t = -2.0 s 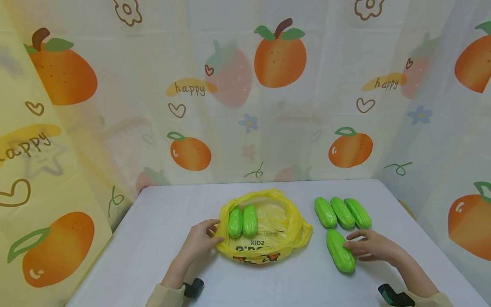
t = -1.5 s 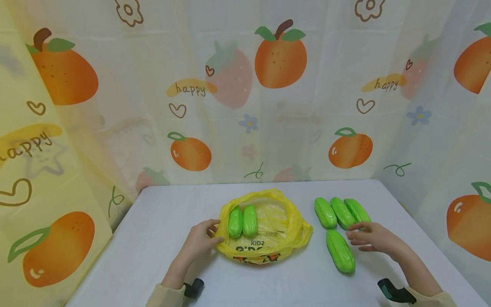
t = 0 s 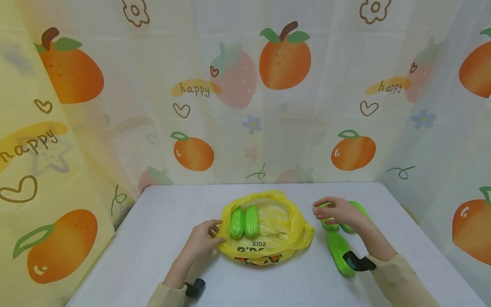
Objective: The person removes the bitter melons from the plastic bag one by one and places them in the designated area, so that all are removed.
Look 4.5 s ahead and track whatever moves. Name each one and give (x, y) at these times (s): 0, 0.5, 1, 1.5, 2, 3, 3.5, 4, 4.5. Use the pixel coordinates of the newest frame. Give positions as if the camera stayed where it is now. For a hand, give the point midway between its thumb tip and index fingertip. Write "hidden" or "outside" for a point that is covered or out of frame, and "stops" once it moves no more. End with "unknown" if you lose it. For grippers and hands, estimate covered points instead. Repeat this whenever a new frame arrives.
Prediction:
right hand: (307, 208) (294, 203) (279, 201) (269, 203) (261, 203) (251, 210) (248, 218) stops

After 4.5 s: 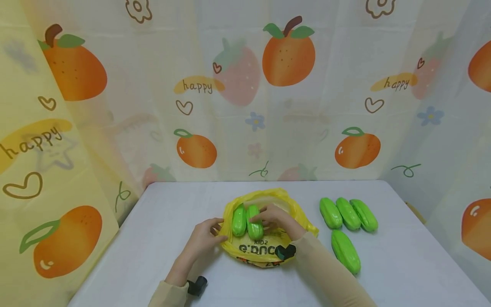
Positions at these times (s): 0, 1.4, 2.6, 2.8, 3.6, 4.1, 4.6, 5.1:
green bitter melon: (254, 222) (261, 216) (273, 212) (276, 212) (292, 209) (306, 209) (321, 212) (330, 214)
right hand: (250, 217) (255, 209) (269, 206) (272, 204) (287, 202) (301, 203) (316, 206) (326, 208)

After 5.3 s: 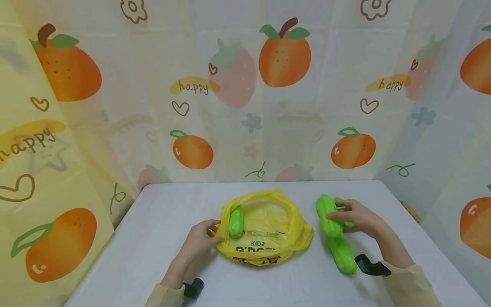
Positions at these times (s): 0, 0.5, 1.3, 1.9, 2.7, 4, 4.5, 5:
green bitter melon: (330, 216) (339, 219) (355, 231) (361, 241) (363, 252) stops
right hand: (326, 209) (336, 213) (351, 222) (356, 231) (357, 242) (361, 242) (366, 232) (356, 222)

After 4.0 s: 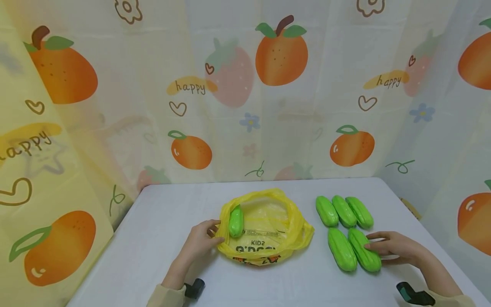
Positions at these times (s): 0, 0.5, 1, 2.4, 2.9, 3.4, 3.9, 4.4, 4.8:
right hand: (361, 240) (365, 229) (355, 220) (300, 206) (283, 203) (269, 202) (256, 204) (247, 207) (242, 211)

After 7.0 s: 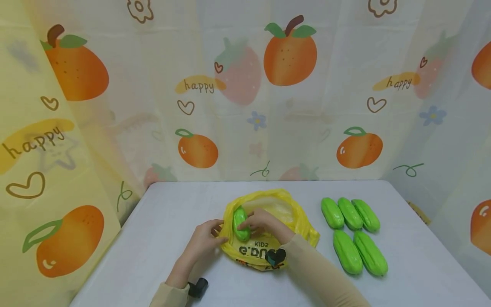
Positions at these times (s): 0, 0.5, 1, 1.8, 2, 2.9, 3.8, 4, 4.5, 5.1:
green bitter melon with pointed tip: (242, 223) (244, 223) (250, 222) (259, 221) (263, 219) (281, 216) (302, 212) (307, 211) (322, 210) (340, 211)
right hand: (237, 226) (241, 227) (247, 227) (257, 224) (260, 222) (278, 217) (299, 214) (304, 213) (321, 212) (339, 212)

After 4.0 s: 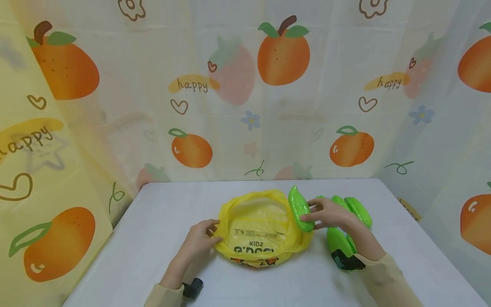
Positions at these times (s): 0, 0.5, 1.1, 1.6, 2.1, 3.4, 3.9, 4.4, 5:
green bitter melon with pointed tip: (301, 209) (316, 208) (333, 208) (347, 213) (363, 220) (383, 245) hidden hidden (379, 250)
right hand: (298, 212) (314, 210) (332, 210) (347, 215) (363, 221) (381, 245) unknown

